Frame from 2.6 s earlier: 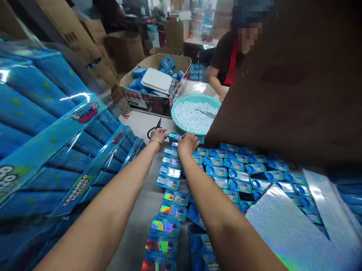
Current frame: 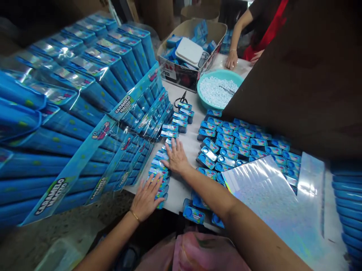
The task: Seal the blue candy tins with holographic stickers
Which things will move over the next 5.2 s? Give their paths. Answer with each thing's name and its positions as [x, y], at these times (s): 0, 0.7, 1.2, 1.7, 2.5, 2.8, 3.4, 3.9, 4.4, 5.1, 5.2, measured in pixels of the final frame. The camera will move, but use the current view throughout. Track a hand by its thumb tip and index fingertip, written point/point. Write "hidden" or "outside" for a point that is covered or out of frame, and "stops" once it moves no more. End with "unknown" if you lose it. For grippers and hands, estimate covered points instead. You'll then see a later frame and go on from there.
holographic sticker sheet: [271, 207] [272, 212] [277, 211] [277, 212] [275, 218] [275, 218] [275, 218] [275, 218] [276, 212] [271, 217] [274, 217]
holographic sticker: hidden hidden hidden [241, 177] [193, 223] [192, 213] [193, 209] stops
left hand: [162, 197]/[163, 179] [232, 177]/[228, 168] [236, 175]/[231, 171] [236, 175]/[231, 172] [187, 218]/[190, 212] [187, 222]/[185, 208] [188, 213]/[185, 201] [208, 196]/[209, 188] [239, 178]/[235, 171] [239, 174]/[236, 173] [239, 174]/[236, 173]
right hand: [161, 162]/[166, 144] [256, 173]/[250, 165] [244, 177]/[236, 168] [256, 184]/[250, 182] [207, 233]/[205, 229] [202, 226]/[201, 224] [201, 220]/[201, 217] [234, 217]/[228, 203] [245, 176]/[240, 168] [247, 179]/[240, 173] [252, 182]/[246, 178]

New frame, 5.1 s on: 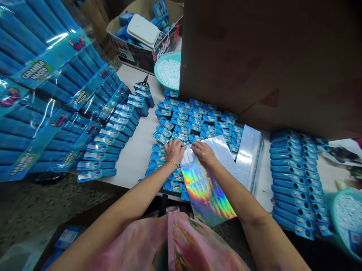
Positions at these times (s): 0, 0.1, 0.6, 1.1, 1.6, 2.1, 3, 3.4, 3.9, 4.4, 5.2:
holographic sticker: hidden hidden [186, 164] [151, 172] [154, 172] [156, 172] hidden hidden hidden hidden [158, 173]
holographic sticker: hidden hidden hidden hidden hidden hidden hidden hidden [202, 158] [165, 163] [154, 165]
left hand: [186, 147]/[185, 147] [186, 147]/[185, 147] [166, 152]/[176, 155] [139, 174]/[142, 167] [143, 173]/[144, 172] [148, 172]/[148, 171] [188, 151]/[187, 145] [188, 147]/[188, 149] [188, 147]/[188, 147] [159, 161]/[161, 155] [149, 162]/[150, 157]
right hand: [194, 151]/[190, 147] [196, 152]/[193, 150] [186, 166]/[185, 169] [151, 176]/[153, 178] [156, 175]/[156, 178] [159, 174]/[159, 173] [196, 148]/[193, 142] [195, 148]/[191, 144] [205, 157]/[204, 158] [171, 163]/[174, 166] [159, 164]/[160, 166]

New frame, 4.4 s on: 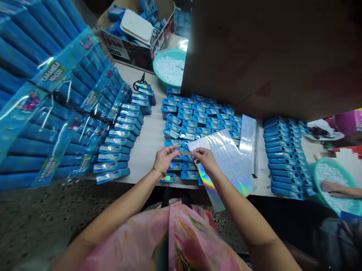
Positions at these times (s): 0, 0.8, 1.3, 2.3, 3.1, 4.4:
holographic sticker: [184, 153] [169, 158] stops
left hand: [178, 151]/[177, 147] [163, 156]/[162, 152] [161, 153]/[165, 148] [204, 138]/[201, 139] [205, 138]/[203, 140] [206, 139]/[204, 141]
right hand: [191, 152]/[192, 155] [175, 157]/[175, 158] [195, 155]/[189, 150] [211, 137]/[207, 134] [219, 140]/[215, 136] [214, 141]/[210, 138]

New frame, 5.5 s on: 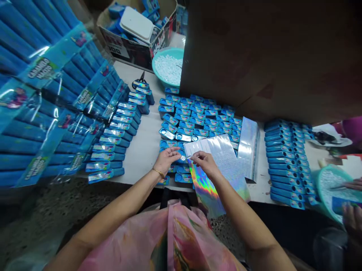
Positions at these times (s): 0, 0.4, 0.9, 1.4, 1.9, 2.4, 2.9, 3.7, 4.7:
holographic sticker: [186, 157] [163, 156] [162, 151] [164, 152] hidden hidden hidden hidden [167, 152]
holographic sticker: hidden hidden hidden hidden hidden hidden [223, 152] [164, 149] [167, 145]
left hand: [180, 156]/[178, 149] [156, 153]/[152, 149] [156, 150]/[152, 148] [159, 150]/[155, 148] [175, 142]/[175, 138] [206, 141]/[203, 141] [206, 140]/[206, 138] [158, 148]/[156, 143] [160, 139]/[162, 136]
right hand: [192, 157]/[193, 160] [171, 156]/[172, 160] [170, 151]/[172, 155] [170, 151]/[172, 153] [200, 148]/[195, 145] [211, 143]/[207, 137] [229, 150]/[227, 150] [171, 147]/[172, 150] [179, 149]/[175, 143]

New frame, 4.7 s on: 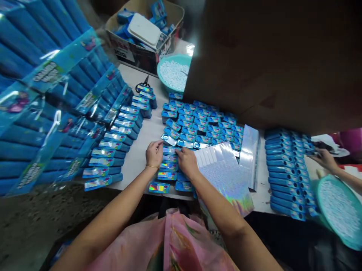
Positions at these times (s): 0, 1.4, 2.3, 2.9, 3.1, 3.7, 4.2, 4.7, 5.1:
holographic sticker: hidden [217, 147] [165, 139] [167, 138] [166, 139] hidden hidden hidden hidden
holographic sticker: hidden hidden hidden hidden hidden hidden hidden [236, 157] [199, 144]
left hand: [163, 145]/[165, 142] [213, 147]/[210, 146] [161, 136]/[159, 131] [163, 135]/[162, 129] [159, 135]/[159, 132] [214, 148]/[211, 144] [216, 144]/[212, 145] [215, 143]/[215, 143] [197, 156]/[194, 143]
right hand: [182, 155]/[178, 149] [222, 152]/[220, 152] [173, 141]/[171, 143] [173, 141]/[172, 141] [172, 143]/[171, 139] [224, 144]/[221, 138] [223, 147]/[220, 144] [239, 152]/[235, 154] [204, 144]/[203, 146]

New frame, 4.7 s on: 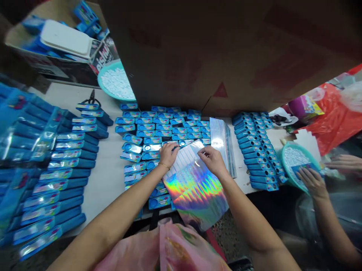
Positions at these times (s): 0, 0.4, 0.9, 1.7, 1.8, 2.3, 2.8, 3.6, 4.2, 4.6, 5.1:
holographic sticker: [199, 159] [161, 156] [136, 158] [128, 149] [129, 148] [128, 150] hidden hidden hidden [127, 149] [127, 149]
holographic sticker: hidden hidden hidden hidden hidden hidden hidden [198, 151] [134, 152] [125, 140] [128, 141]
left hand: [179, 149]/[181, 148] [159, 171]/[156, 156] [129, 162]/[130, 160] [120, 147]/[118, 142] [121, 146]/[119, 142] [119, 146]/[120, 144] [183, 152]/[181, 147] [183, 146]/[184, 146] [125, 149]/[128, 151] [118, 136]/[119, 140] [122, 136]/[123, 138]
right hand: [201, 153]/[199, 156] [165, 155]/[165, 157] [139, 157]/[143, 160] [132, 149]/[133, 152] [133, 148]/[134, 151] [135, 154]/[133, 150] [194, 143]/[189, 139] [204, 147]/[201, 149] [140, 147]/[143, 149] [132, 140]/[132, 143] [134, 141]/[136, 143]

